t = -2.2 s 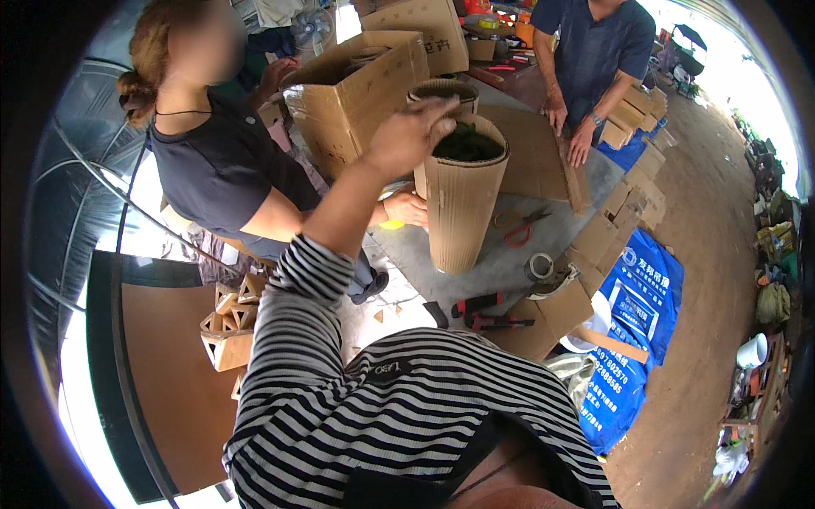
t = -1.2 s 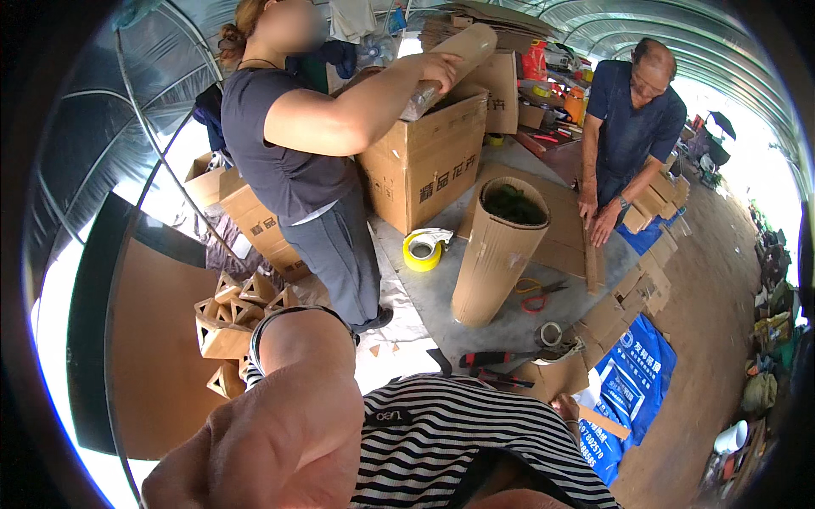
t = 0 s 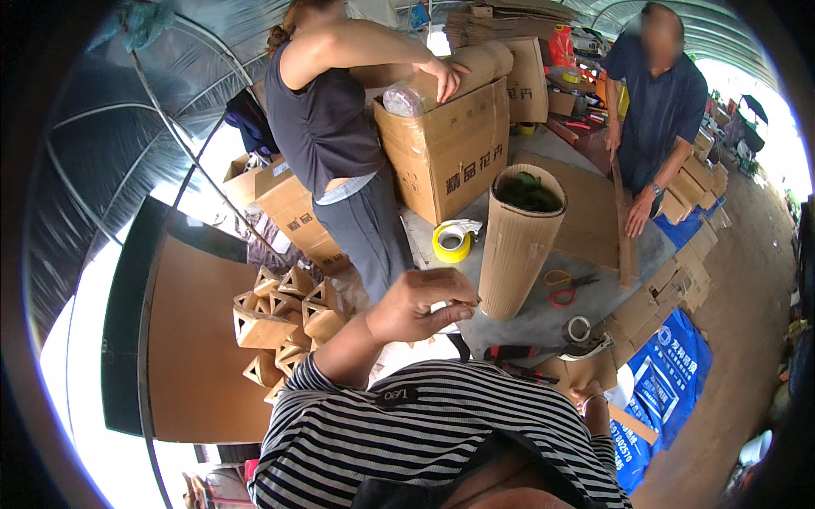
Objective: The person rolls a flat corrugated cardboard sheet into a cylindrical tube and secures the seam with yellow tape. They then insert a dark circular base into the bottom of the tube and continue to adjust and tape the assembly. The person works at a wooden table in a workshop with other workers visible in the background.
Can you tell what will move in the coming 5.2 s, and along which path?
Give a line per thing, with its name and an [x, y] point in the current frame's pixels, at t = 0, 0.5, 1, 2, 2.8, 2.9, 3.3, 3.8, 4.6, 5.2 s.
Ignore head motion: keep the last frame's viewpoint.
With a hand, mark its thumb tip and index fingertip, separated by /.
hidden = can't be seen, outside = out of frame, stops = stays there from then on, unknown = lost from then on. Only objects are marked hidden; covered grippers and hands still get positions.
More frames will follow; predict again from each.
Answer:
corrugated cardboard tube with leafy plant: [518, 242] [518, 242] [518, 242] [518, 242] [518, 242] [518, 242] [518, 242] [520, 266] [517, 322] [506, 253]
left hand: [470, 317]/[472, 305] [493, 346]/[499, 337] [498, 370]/[506, 358] [478, 371]/[484, 362] [473, 344]/[478, 334] [473, 326]/[478, 318] [503, 187]/[503, 166] [488, 255]/[511, 240] [470, 318]/[493, 309] [488, 273]/[484, 252]
right hand: [570, 392]/[586, 387] [564, 391]/[573, 395] [565, 391]/[577, 390] [568, 390]/[580, 393] [566, 391]/[576, 395] [567, 390]/[576, 395] [567, 389]/[576, 395] [598, 375]/[605, 377] [553, 298]/[562, 271] [539, 200]/[530, 189]

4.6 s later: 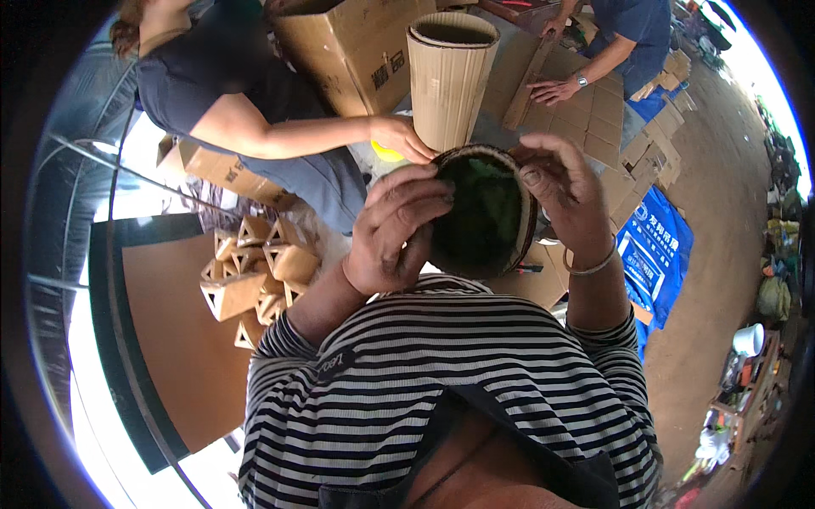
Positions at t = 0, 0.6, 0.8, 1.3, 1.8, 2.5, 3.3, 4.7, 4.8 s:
corrugated cardboard tube with leafy plant: [478, 214] [459, 136] [472, 145] [475, 158] [478, 159] [480, 164] outside stops
left hand: [419, 221]/[443, 204] [430, 162]/[419, 139] [439, 176]/[425, 153] [430, 178]/[417, 138] [416, 185]/[405, 143] [408, 178]/[402, 134] [373, 211]/[377, 193] [402, 255]/[405, 247] [390, 247]/[393, 239]
right hand: [516, 178]/[521, 145] [477, 69]/[464, 59] [475, 77]/[461, 60] [471, 90]/[455, 82] [453, 103]/[440, 92] [462, 104]/[448, 90] [540, 271]/[539, 267] [509, 185]/[516, 176] [516, 166]/[529, 162]

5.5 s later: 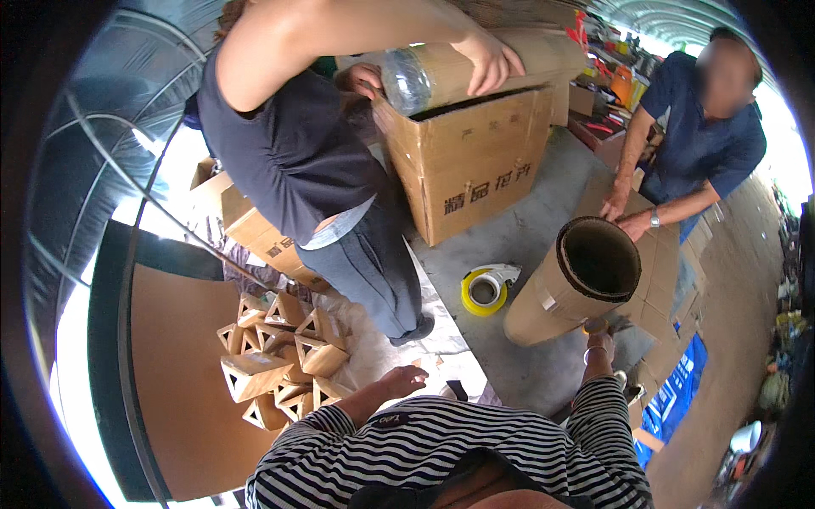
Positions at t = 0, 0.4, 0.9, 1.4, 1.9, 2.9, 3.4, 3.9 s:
corrugated cardboard tube: [573, 282] [573, 282] [573, 282] [573, 282] [563, 292] [565, 297] [568, 296] [573, 295]
scissors with red and yellow handles: [599, 326] [599, 327] [585, 337] [585, 394] [582, 396] [556, 392] [541, 390] hidden
left hand: [424, 384]/[426, 375] [429, 348]/[435, 339] [514, 214]/[527, 198] [554, 202]/[560, 186] [532, 221]/[543, 206] [521, 233]/[540, 229] [530, 228]/[546, 226] [546, 226]/[558, 222]
right hand: [591, 331]/[601, 329] [583, 322]/[605, 329] [578, 340]/[595, 332] [569, 406]/[574, 395] [570, 404]/[575, 393] [546, 404]/[554, 391] [536, 403]/[542, 394] [551, 399]/[556, 390]

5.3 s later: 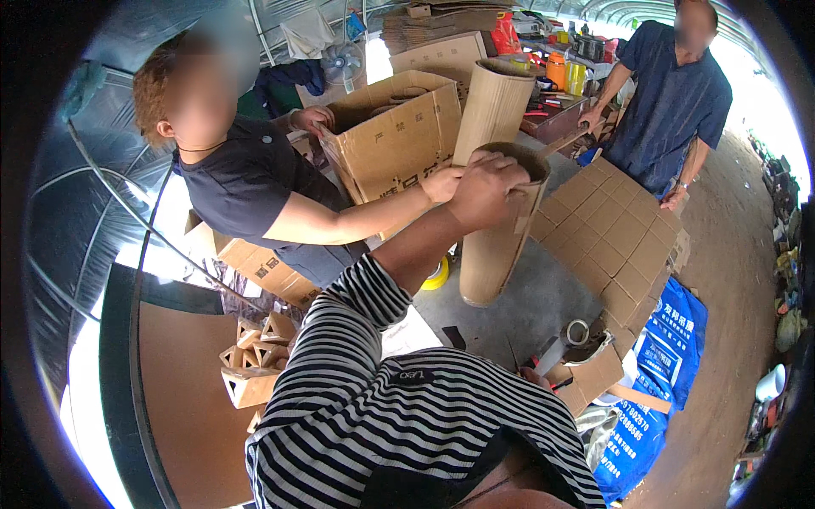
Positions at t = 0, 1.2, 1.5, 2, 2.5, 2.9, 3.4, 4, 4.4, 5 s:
corrugated cardboard tube with leafy plant: [493, 112] [468, 161] [466, 164] [478, 169] [480, 184] [503, 250] [523, 255] [552, 285] [516, 283] [483, 288]
corrugated cardboard tube: [502, 227] [555, 242] stops
scissors with red and yellow handles: [516, 363] hidden hidden [515, 381] [519, 384] [533, 384] [568, 402] [559, 380] [547, 376] [536, 378]
left hand: [519, 196]/[522, 181] [467, 110]/[458, 102] [461, 148]/[461, 142] [479, 130]/[479, 123] [459, 125]/[456, 117] [477, 165]/[478, 162] [483, 180]/[483, 173] [512, 286]/[514, 272] [465, 280]/[473, 243] [474, 299]/[466, 275]
right hand: [517, 377]/[517, 370] [522, 392]/[520, 389] [514, 404]/[523, 396] [505, 394]/[516, 382] [516, 396]/[523, 385] [529, 393]/[535, 379] [556, 408]/[568, 392] [550, 398]/[561, 379] [538, 390]/[550, 374] [521, 396]/[533, 380]

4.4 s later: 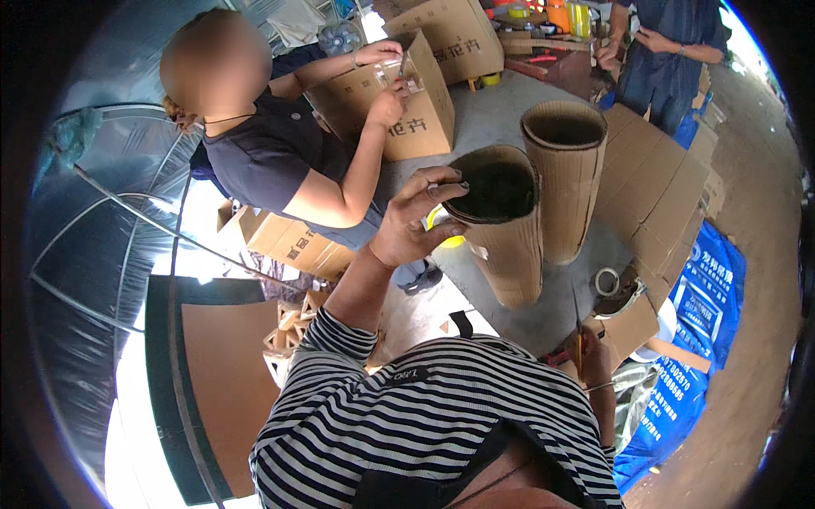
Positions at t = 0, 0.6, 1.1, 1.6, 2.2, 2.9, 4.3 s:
corrugated cardboard tube with leafy plant: [502, 229] [491, 236] [485, 240] [480, 237] [479, 235] [481, 234] [484, 238]
scissors with red and yellow handles: [578, 331] [565, 334] [561, 337] [559, 336] [555, 335] [553, 337] hidden
left hand: [463, 233]/[463, 193] [474, 253]/[458, 227] [480, 261]/[462, 238] [476, 263]/[461, 243] [446, 236]/[438, 211] [441, 238]/[432, 203] [457, 242]/[447, 204]
right hand: [569, 346]/[581, 328] [550, 354]/[562, 336] [546, 356]/[559, 340] [546, 354]/[558, 337] [541, 354]/[556, 337] [544, 348]/[553, 332] [560, 345]/[566, 328]

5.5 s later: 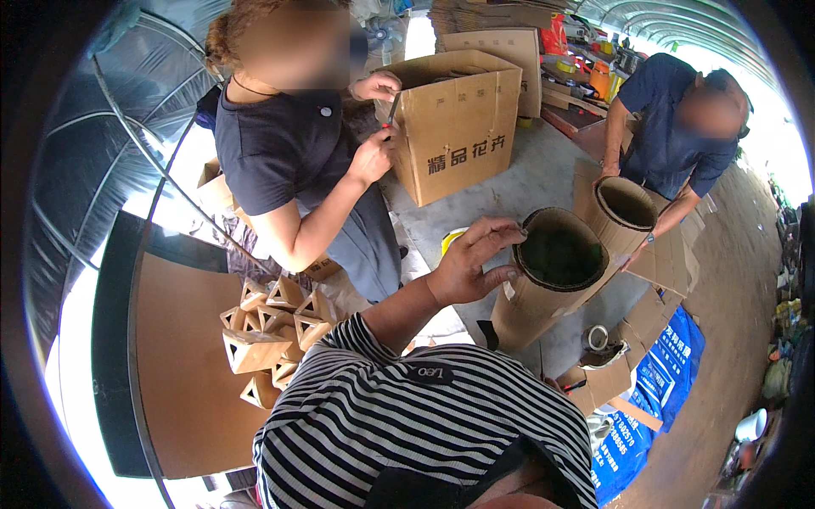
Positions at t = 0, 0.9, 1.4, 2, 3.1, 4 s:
scissors with red and yellow handles: hidden hidden [540, 382] [558, 377] [532, 370] [559, 371]
left hand: [511, 274]/[522, 238] [510, 276]/[515, 239] [503, 273]/[515, 239] [561, 223]/[581, 221] [546, 231]/[552, 223] [542, 273]/[555, 244]
right hand: [533, 395]/[541, 381] [533, 390]/[540, 377] [535, 396]/[542, 384] [543, 390]/[558, 375] [530, 369]/[537, 363] [592, 279]/[583, 251]

